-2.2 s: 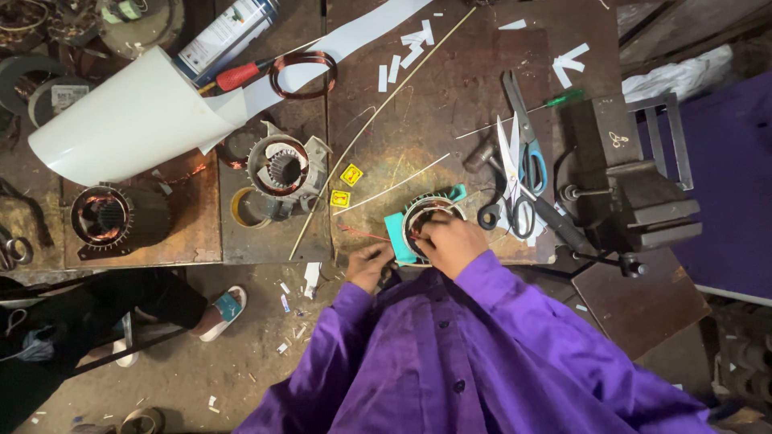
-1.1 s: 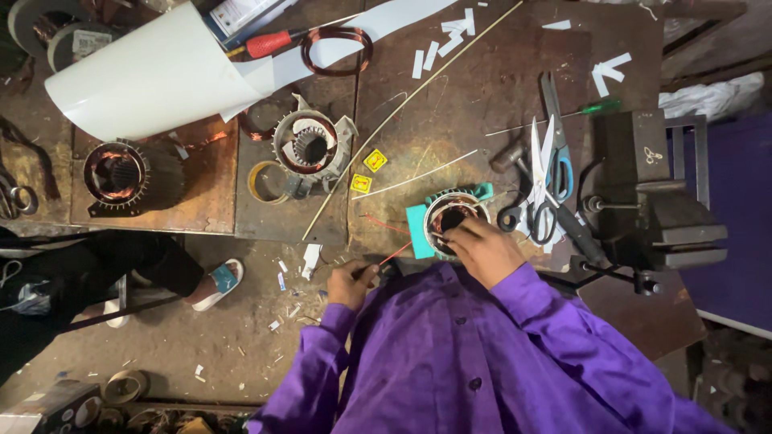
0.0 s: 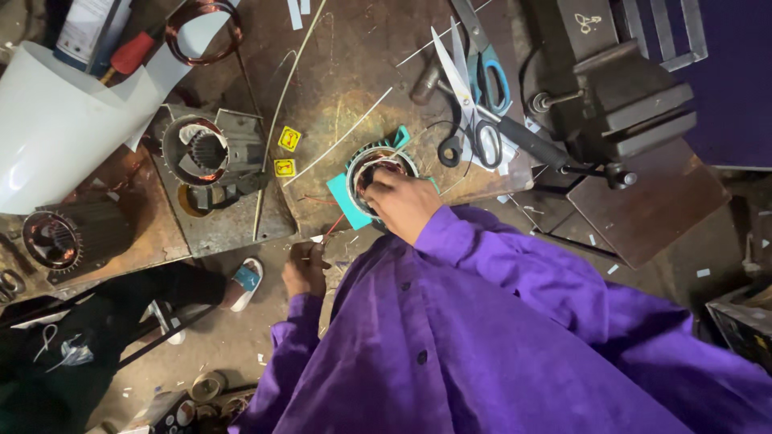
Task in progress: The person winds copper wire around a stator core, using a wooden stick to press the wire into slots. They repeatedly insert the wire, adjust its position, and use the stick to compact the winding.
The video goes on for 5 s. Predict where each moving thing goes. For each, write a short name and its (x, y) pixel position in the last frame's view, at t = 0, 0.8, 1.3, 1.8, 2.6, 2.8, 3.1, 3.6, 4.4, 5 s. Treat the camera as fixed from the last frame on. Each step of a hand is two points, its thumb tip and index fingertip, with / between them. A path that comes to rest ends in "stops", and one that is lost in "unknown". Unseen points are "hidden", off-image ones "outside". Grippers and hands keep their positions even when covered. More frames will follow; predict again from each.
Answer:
thin pale stick: hidden (374, 209) (385, 215) (388, 213) (417, 201) (447, 188) (420, 161) (384, 202) hidden hidden
left hand: (320, 244)/(316, 246) (368, 207)/(367, 199) (376, 210)/(369, 209) (380, 208)/(371, 210) (374, 216)/(360, 206) (389, 203)/(377, 197) (388, 196)/(380, 193) (364, 204)/(355, 190) (341, 210)/(337, 203) (355, 202)/(350, 193)
right hand: (373, 204)/(370, 198) (391, 206)/(384, 193) (395, 203)/(392, 195) (396, 205)/(394, 195) (446, 166)/(462, 146) (470, 188)/(471, 160) (462, 134)/(458, 112) (395, 161)/(394, 152) (362, 199)/(371, 191) (353, 191)/(357, 185)

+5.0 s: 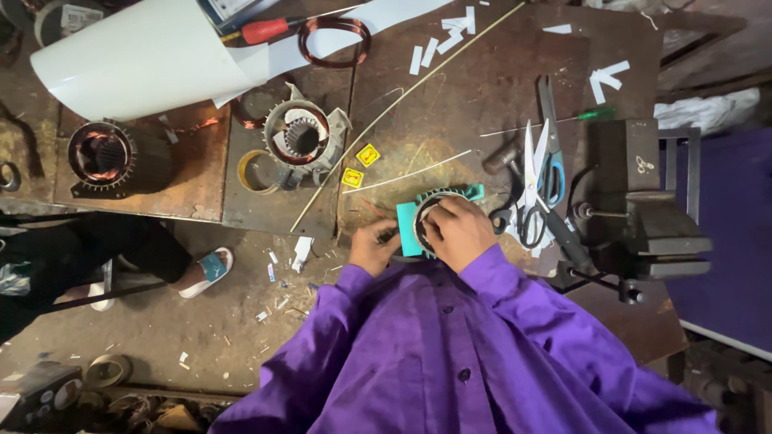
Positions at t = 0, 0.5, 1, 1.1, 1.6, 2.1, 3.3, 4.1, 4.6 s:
left hand: (402, 235)/(399, 226) (405, 233)/(404, 222) (403, 234)/(402, 224) (403, 234)/(403, 223) (401, 235)/(401, 225) (397, 237)/(394, 225) (405, 231)/(405, 223) (396, 218)/(390, 212) (400, 232)/(403, 223)

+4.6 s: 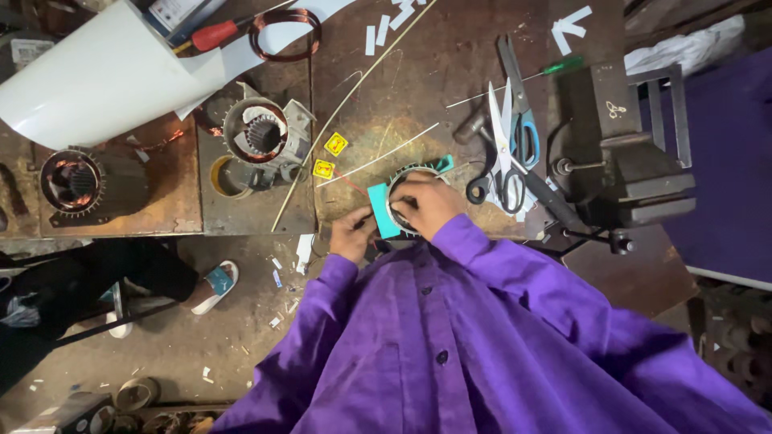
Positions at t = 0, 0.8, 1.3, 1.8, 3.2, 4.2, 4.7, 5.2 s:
thin pale stick: hidden (413, 207) (405, 212) (412, 214) (426, 219) stops
left hand: (380, 214)/(382, 205) (348, 215)/(345, 213) (340, 207)/(334, 203) (401, 218)/(400, 202) (417, 227)/(410, 219) stops
right hand: (398, 206)/(395, 198) (424, 210)/(422, 196) (404, 215)/(404, 205) (434, 219)/(432, 204) (442, 219)/(435, 210) (431, 226)/(426, 214) (435, 223)/(429, 216) (433, 219)/(427, 213)

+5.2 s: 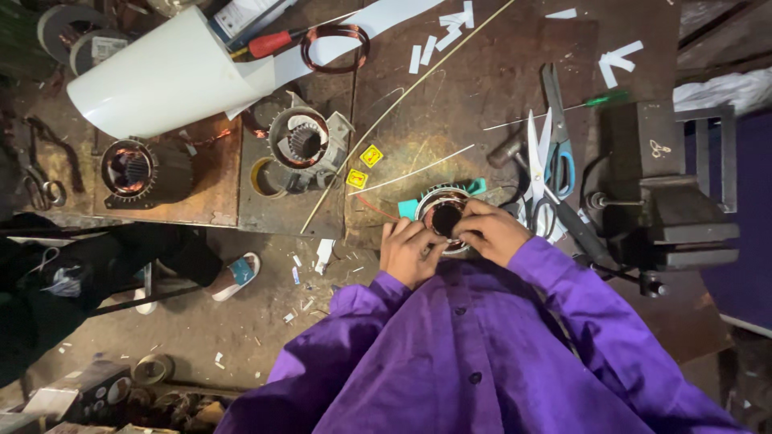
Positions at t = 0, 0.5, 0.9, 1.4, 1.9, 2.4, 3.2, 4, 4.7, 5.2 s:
left hand: (445, 246)/(442, 242) (444, 246)/(441, 240) (418, 249)/(411, 243) (429, 236)/(423, 233) (436, 250)/(438, 238) (439, 245)/(439, 239) (402, 226)/(400, 218) (414, 222)/(405, 220) (396, 235)/(394, 221) (406, 228)/(409, 222)
right hand: (462, 241)/(456, 234) (457, 247)/(453, 235) (454, 245)/(454, 238) (452, 244)/(452, 238) (453, 245)/(452, 238) (502, 210)/(499, 207) (480, 165)/(464, 163) (434, 225)/(434, 215) (425, 222)/(423, 218) (422, 225)/(419, 217)

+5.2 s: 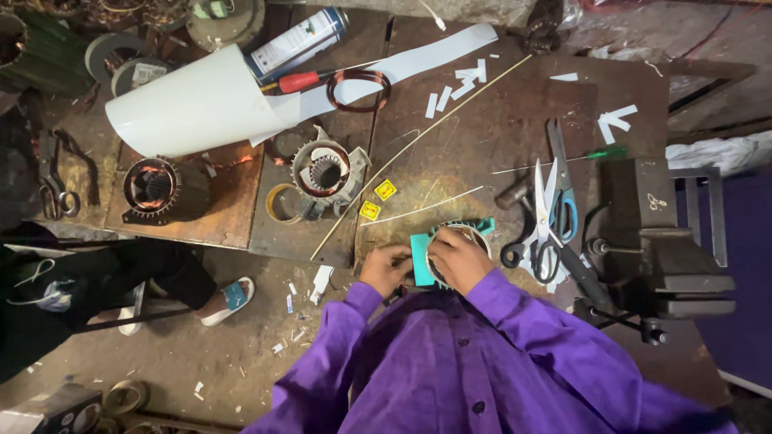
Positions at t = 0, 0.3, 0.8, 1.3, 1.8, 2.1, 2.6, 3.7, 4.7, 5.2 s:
left hand: (414, 262)/(417, 257) (419, 259)/(422, 253) (421, 257)/(424, 250) (419, 257)/(421, 253) (415, 256)/(414, 264) (415, 254)/(416, 258) (418, 254)/(419, 260) (421, 247)/(420, 248) (424, 244)/(422, 232) (416, 247)/(412, 243)
right hand: (432, 260)/(429, 252) (434, 258)/(433, 253) (437, 255)/(440, 247) (434, 251)/(436, 241) (432, 253)/(434, 242) (431, 251)/(433, 242) (429, 255)/(436, 246) (436, 253)/(432, 248) (433, 252)/(432, 236) (440, 246)/(440, 230)

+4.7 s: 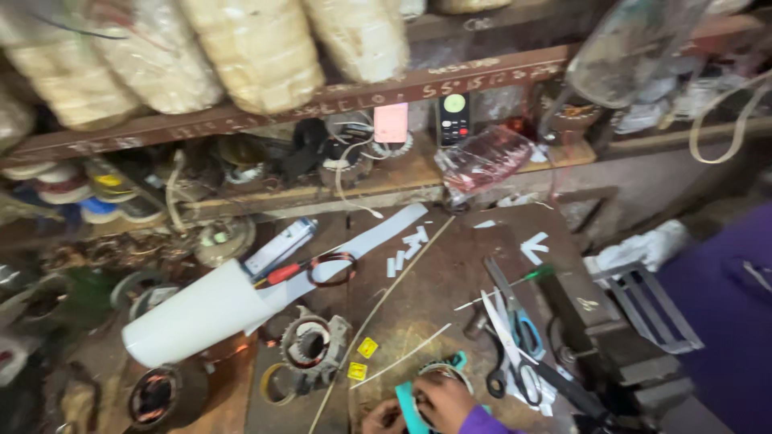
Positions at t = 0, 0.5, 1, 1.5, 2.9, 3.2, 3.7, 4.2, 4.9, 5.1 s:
left hand: (416, 400)/(411, 388) (408, 405)/(403, 402) (403, 425)/(399, 414) outside/(398, 418) (405, 421)/(412, 423) (407, 417)/(413, 416) (410, 414)/(415, 413) (409, 410)/(415, 406) (417, 400)/(420, 405) (423, 408)/(414, 413)
right hand: (423, 405)/(417, 389) (429, 398)/(425, 381) (430, 407)/(428, 399) (426, 404)/(430, 397) (431, 409)/(430, 403) (425, 406)/(425, 401) (423, 409)/(425, 403) (425, 397)/(430, 390) (433, 397)/(435, 392) (438, 408)/(440, 399)

